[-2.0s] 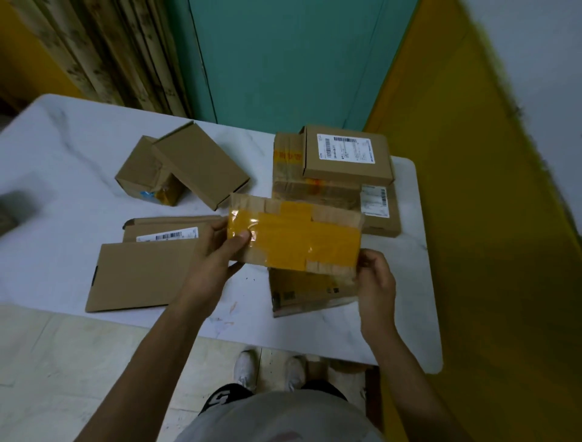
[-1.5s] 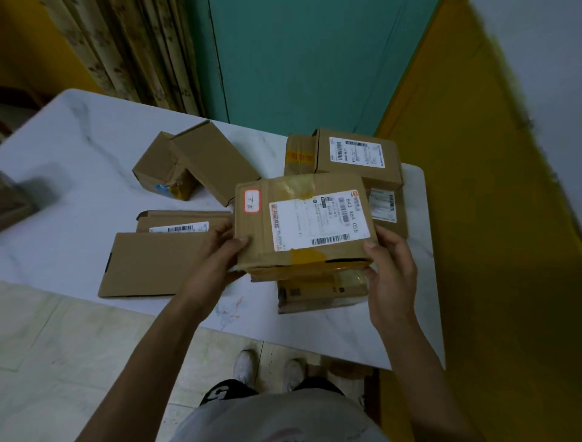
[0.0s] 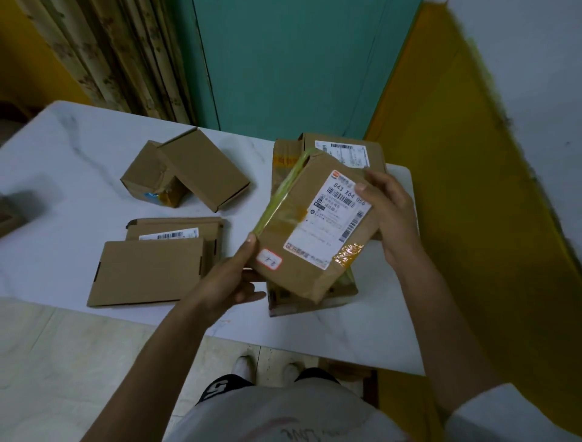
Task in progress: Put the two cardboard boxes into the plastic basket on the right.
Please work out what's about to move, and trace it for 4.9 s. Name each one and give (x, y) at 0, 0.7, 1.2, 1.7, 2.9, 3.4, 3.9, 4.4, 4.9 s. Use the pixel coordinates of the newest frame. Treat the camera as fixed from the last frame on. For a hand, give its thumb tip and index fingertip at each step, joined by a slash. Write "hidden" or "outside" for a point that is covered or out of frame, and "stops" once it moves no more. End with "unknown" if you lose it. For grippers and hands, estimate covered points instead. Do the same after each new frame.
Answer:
wide cardboard box with red-bordered sticker: (315, 224) (293, 211) (290, 228) (213, 267) outside outside outside outside outside
left hand: (251, 232)/(275, 260) (247, 258)/(285, 270) (246, 279)/(285, 292) (159, 351)/(204, 332) unknown
right hand: (354, 188)/(361, 170) (312, 230)/(315, 205) (309, 247)/(311, 221) (238, 283)/(241, 237) outside outside outside outside outside

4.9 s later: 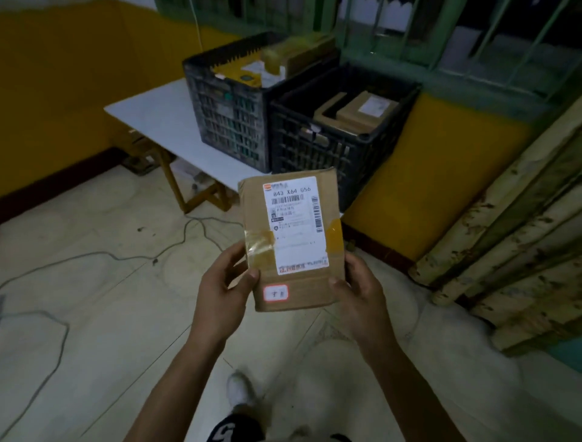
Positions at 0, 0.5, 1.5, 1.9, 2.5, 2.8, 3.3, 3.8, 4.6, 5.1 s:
wide cardboard box with red-bordered sticker: (293, 240) (321, 74) (358, 51) (341, 67) (339, 88) (343, 88) (352, 77) (366, 71) (349, 65) (345, 66)
left hand: (253, 268)/(254, 238) (295, 91)/(298, 81) (338, 56)/(344, 51) (327, 88)/(328, 61) (322, 99)/(327, 93) (328, 89)/(332, 97) (337, 77)/(342, 81) (346, 59)/(342, 64) (350, 68)/(346, 71) (338, 69)/(340, 71)
right hand: (329, 278)/(327, 250) (348, 118)/(354, 103) (387, 86)/(384, 75) (379, 103)/(374, 83) (366, 110)/(371, 99) (353, 103)/(370, 106) (381, 92)/(382, 83) (385, 91)/(395, 87) (352, 47)/(349, 45) (347, 74)/(349, 77)

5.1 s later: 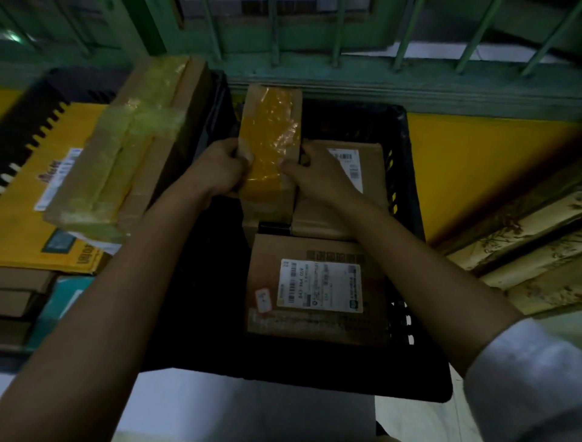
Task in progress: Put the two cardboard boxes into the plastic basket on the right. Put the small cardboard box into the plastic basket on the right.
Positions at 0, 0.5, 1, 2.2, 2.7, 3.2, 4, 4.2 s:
wide cardboard box with red-bordered sticker: (270, 150) (277, 152) (278, 156) (325, 148) (368, 162) (350, 201) hidden hidden
left hand: (251, 148)/(253, 140) (249, 130)/(258, 139) (255, 151)/(257, 154) (322, 172)/(297, 131) (332, 170)/(310, 144) (434, 344)/(446, 306) unknown
right hand: (278, 158)/(280, 153) (280, 149)/(282, 142) (289, 174)/(289, 157) (346, 178)/(353, 140) (365, 202)/(373, 160) (471, 377)/(482, 348) unknown

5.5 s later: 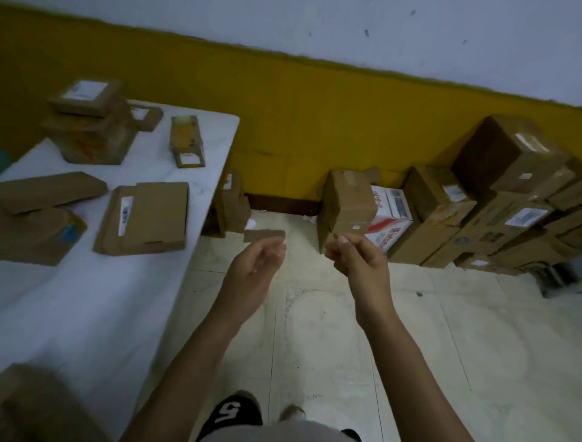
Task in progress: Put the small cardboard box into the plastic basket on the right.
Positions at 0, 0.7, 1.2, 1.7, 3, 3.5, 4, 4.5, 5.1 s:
narrow cardboard box with yellow tape: (186, 141) (186, 141) (186, 141) (180, 137) (151, 90) (131, 84) (144, 82) (151, 83) (187, 164)
left hand: (289, 244)/(287, 235) (208, 113)/(208, 110) (158, 116)/(157, 113) (186, 125)/(165, 142) (147, 85)/(148, 100) (160, 79)/(145, 100) (170, 82)/(154, 93) (181, 85)/(162, 91) (238, 147)/(219, 168)
right hand: (341, 238)/(330, 237) (240, 105)/(235, 108) (177, 93)/(173, 91) (171, 112)/(170, 119) (143, 54)/(136, 65) (159, 83)/(142, 90) (174, 81)/(151, 82) (183, 84)/(160, 82) (223, 141)/(191, 159)

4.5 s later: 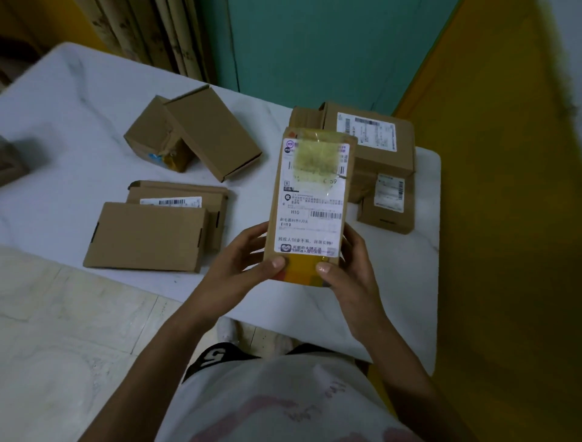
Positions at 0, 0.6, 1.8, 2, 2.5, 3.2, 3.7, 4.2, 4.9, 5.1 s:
narrow cardboard box with yellow tape: (309, 206) outside outside outside outside outside outside outside outside outside
left hand: (284, 260)/(280, 225) outside outside outside outside outside outside outside outside outside
right hand: (316, 264)/(331, 221) (40, 352)/(48, 281) outside outside outside outside outside outside outside outside

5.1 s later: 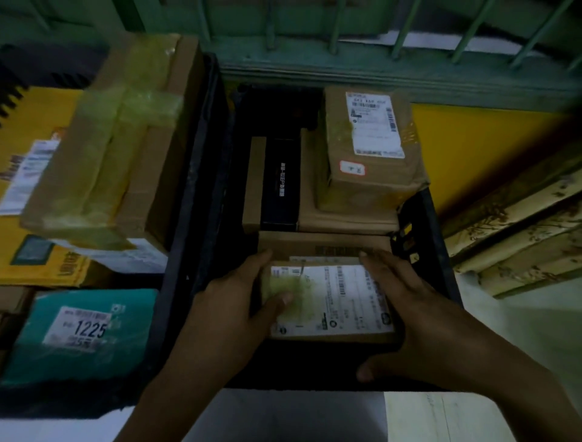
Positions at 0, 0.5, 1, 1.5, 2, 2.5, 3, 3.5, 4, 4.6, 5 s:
narrow cardboard box with yellow tape: (329, 299) (291, 139) (282, 137) (279, 141) (282, 145) (280, 158) (280, 158) hidden hidden hidden hidden
left hand: (288, 290)/(283, 239) (263, 152)/(263, 137) (275, 170)/(270, 153) (261, 167)/(255, 154) (258, 167)/(260, 156) (278, 223)/(292, 206) outside unknown
right hand: (353, 384)/(359, 250) (277, 193)/(288, 143) (278, 197)/(279, 177) (329, 189)/(315, 181) (319, 201)/(313, 183) (346, 261)/(342, 241) outside unknown

